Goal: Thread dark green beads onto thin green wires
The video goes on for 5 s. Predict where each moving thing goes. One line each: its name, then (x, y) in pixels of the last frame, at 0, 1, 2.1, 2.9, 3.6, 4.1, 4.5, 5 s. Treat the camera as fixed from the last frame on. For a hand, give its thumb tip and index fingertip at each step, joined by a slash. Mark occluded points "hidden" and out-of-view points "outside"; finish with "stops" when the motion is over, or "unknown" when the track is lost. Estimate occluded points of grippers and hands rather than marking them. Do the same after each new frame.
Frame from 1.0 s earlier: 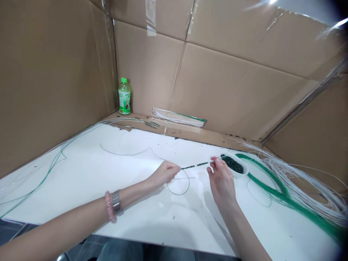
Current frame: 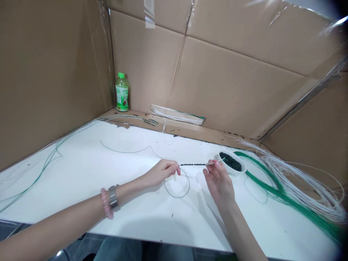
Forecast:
thin wire strung with dark green beads: (193, 165) (193, 167) (191, 166) (180, 181) (179, 172) (177, 174) (178, 175) (179, 177)
left hand: (180, 167)/(175, 176) (182, 165)/(179, 169) (182, 167)/(178, 169) (184, 165)/(191, 184) (183, 166)/(174, 177) (180, 165)/(174, 179) (183, 166)/(176, 180) (185, 170)/(178, 182)
right hand: (215, 162)/(214, 165) (213, 162)/(213, 163) (210, 163)/(210, 164) (194, 163)/(194, 167) (186, 174)/(179, 172) (187, 177)/(177, 171) (185, 173)/(180, 168) (183, 170)/(182, 173)

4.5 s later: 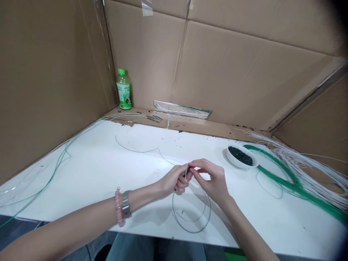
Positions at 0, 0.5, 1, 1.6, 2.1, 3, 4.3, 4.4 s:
thin wire strung with dark green beads: (186, 173) (187, 174) (187, 171) (191, 163) (197, 163) (199, 161) (194, 161) (194, 160)
left hand: (191, 163)/(184, 177) (193, 167)/(186, 179) (190, 164)/(183, 176) (183, 155)/(198, 177) (187, 170)/(183, 174) (190, 170)/(187, 174) (185, 164)/(181, 173) (185, 163)/(180, 173)
right hand: (193, 170)/(188, 165) (191, 167)/(190, 170) (193, 167)/(189, 163) (204, 157)/(204, 157) (211, 154)/(212, 156) (215, 156)/(216, 158) (208, 158)/(207, 157) (207, 159)/(206, 157)

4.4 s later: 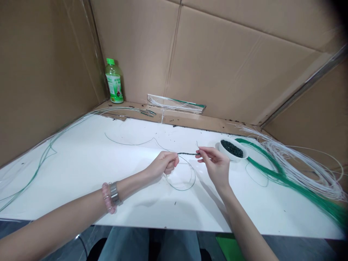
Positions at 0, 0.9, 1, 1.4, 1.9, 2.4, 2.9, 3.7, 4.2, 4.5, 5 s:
thin wire strung with dark green beads: (187, 154) (187, 152) (188, 153) (186, 149) (186, 150) (188, 152) (189, 156) outside (136, 96) (115, 99) (94, 111)
left hand: (178, 156)/(173, 166) (178, 154)/(171, 165) (178, 154)/(171, 165) (177, 152)/(170, 162) (179, 152)/(171, 164) (180, 154)/(172, 166) (180, 154)/(171, 166) (90, 65)/(68, 83) (69, 114)/(74, 119) (83, 112)/(84, 114) (21, 129)/(19, 132)
right hand: (200, 152)/(199, 150) (202, 154)/(197, 153) (203, 154)/(198, 154) (199, 155)/(195, 152) (200, 153)/(197, 152) (201, 155)/(201, 154) (199, 160)/(202, 161) unknown

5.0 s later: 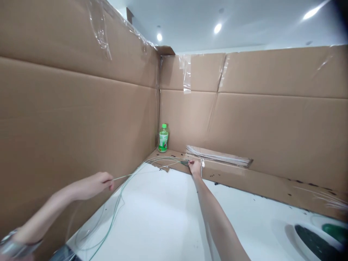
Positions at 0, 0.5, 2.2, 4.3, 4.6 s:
thin wire strung with dark green beads: (150, 164) (141, 179) hidden hidden hidden
right hand: (188, 160)/(189, 158) (188, 160)/(189, 159) outside unknown

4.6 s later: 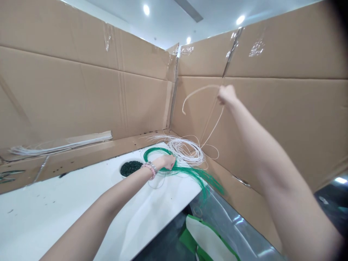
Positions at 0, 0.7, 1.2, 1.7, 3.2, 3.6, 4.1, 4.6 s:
long white wire sleeve: (217, 97) (186, 120) (234, 65) hidden outside (91, 129) (112, 115) (52, 129)
left hand: (176, 168)/(176, 166) (179, 142)/(179, 140) (168, 136)/(168, 135) (135, 135)/(146, 148) outside outside outside outside

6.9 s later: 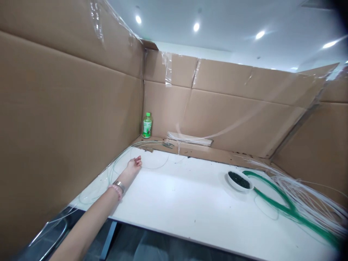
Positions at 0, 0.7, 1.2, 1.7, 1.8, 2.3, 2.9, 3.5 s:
long white wire sleeve: hidden (208, 100) (198, 149) (171, 156) (171, 158) (191, 151) (211, 146) (211, 143)
thin bare green wire: hidden hidden (190, 206) (180, 202) (171, 179) hidden hidden (164, 156)

